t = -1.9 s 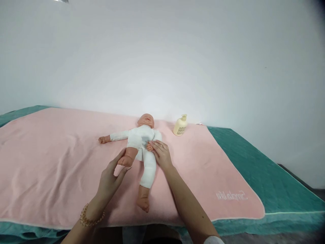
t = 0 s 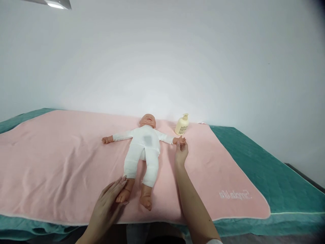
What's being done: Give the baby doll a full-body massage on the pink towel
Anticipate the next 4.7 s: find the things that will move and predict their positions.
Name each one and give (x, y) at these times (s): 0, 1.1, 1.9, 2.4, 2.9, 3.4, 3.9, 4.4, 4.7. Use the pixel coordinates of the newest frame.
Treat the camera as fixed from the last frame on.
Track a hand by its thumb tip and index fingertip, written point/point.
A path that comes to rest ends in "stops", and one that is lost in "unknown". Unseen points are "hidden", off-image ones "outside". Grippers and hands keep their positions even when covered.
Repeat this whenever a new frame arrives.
left hand: (122, 198)/(125, 181) (134, 159)/(130, 144) (118, 188)/(117, 169) (119, 199)/(119, 179) (119, 197)/(120, 179) (126, 179)/(126, 162) (133, 162)/(131, 147) (132, 169)/(129, 151) (126, 180)/(125, 161)
right hand: (179, 141)/(181, 138) (158, 151)/(149, 144) (170, 142)/(174, 136) (181, 143)/(182, 143) (178, 142)/(185, 138) (158, 147)/(154, 140) (154, 149)/(148, 143) (160, 146)/(156, 138) (174, 141)/(176, 134)

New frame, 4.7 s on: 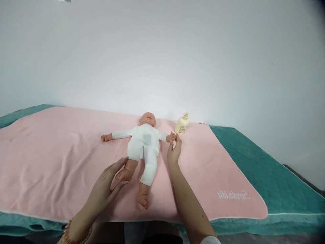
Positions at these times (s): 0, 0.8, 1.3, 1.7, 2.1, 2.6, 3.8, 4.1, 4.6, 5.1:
left hand: (124, 179)/(124, 159) (118, 195)/(119, 176) (118, 194)/(120, 177) (122, 179)/(123, 162) (131, 163)/(128, 147) (134, 157)/(130, 142) (113, 198)/(115, 178) (115, 201)/(113, 178) (102, 126)/(100, 119) (112, 139)/(100, 138)
right hand: (173, 141)/(176, 134) (181, 143)/(181, 144) (179, 142)/(184, 139) (169, 142)/(171, 134) (153, 147)/(151, 140) (151, 147)/(148, 142) (182, 144)/(187, 143) (182, 146)/(191, 146) (162, 179)/(165, 170) (139, 200)/(156, 181)

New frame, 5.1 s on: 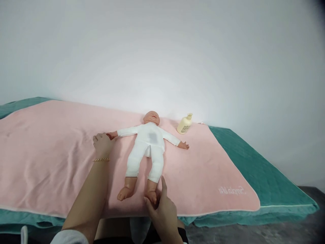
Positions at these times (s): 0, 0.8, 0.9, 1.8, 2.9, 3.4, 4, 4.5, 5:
left hand: (117, 137)/(104, 135) (118, 127)/(109, 120) (124, 126)/(117, 119) (146, 139)/(150, 136) (118, 136)/(109, 133) (117, 133)/(109, 133) (139, 136)/(139, 129) (141, 140)/(144, 137) (129, 129)/(129, 123)
right hand: (147, 196)/(162, 178) (177, 188)/(182, 178) (179, 185)/(184, 177) (165, 154)/(169, 146) (165, 194)/(169, 182) (165, 194)/(168, 183) (170, 165)/(171, 155) (166, 164)/(167, 154) (168, 169)/(174, 158)

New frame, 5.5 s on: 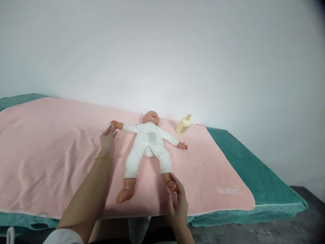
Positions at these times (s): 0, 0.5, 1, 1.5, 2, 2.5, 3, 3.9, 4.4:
left hand: (114, 126)/(114, 124) (110, 129)/(111, 131) (112, 127)/(113, 129) (126, 128)/(125, 124) (143, 138)/(146, 133) (141, 138)/(142, 132) (118, 126)/(117, 122) (111, 132)/(110, 130) unknown
right hand: (170, 190)/(174, 177) (166, 196)/(169, 183) (169, 194)/(172, 181) (173, 171)/(178, 161) (167, 155)/(169, 146) (165, 160)/(169, 151) (172, 172)/(178, 162) (163, 198)/(167, 185) (165, 194)/(173, 181)

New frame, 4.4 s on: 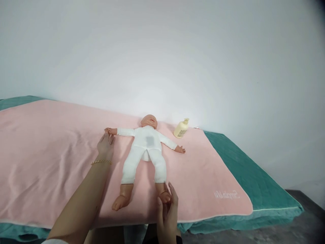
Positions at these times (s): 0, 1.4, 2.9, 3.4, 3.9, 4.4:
right hand: (162, 200)/(170, 186) (162, 155)/(166, 146) (159, 201)/(161, 188) (162, 200)/(163, 187) (166, 177)/(170, 168) (163, 164)/(168, 155)

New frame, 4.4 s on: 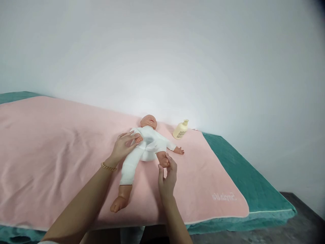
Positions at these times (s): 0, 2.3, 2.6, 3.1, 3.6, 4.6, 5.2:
left hand: (138, 142)/(140, 137) (111, 133)/(109, 131) (121, 131)/(117, 127) (135, 141)/(135, 134) (139, 144)/(142, 138) (108, 134)/(110, 133) (109, 136)/(108, 134)
right hand: (162, 166)/(168, 156) (157, 201)/(164, 185) (161, 199)/(169, 183) (160, 169)/(164, 157) (156, 168)/(157, 156) (158, 205)/(161, 189) (157, 206)/(158, 192)

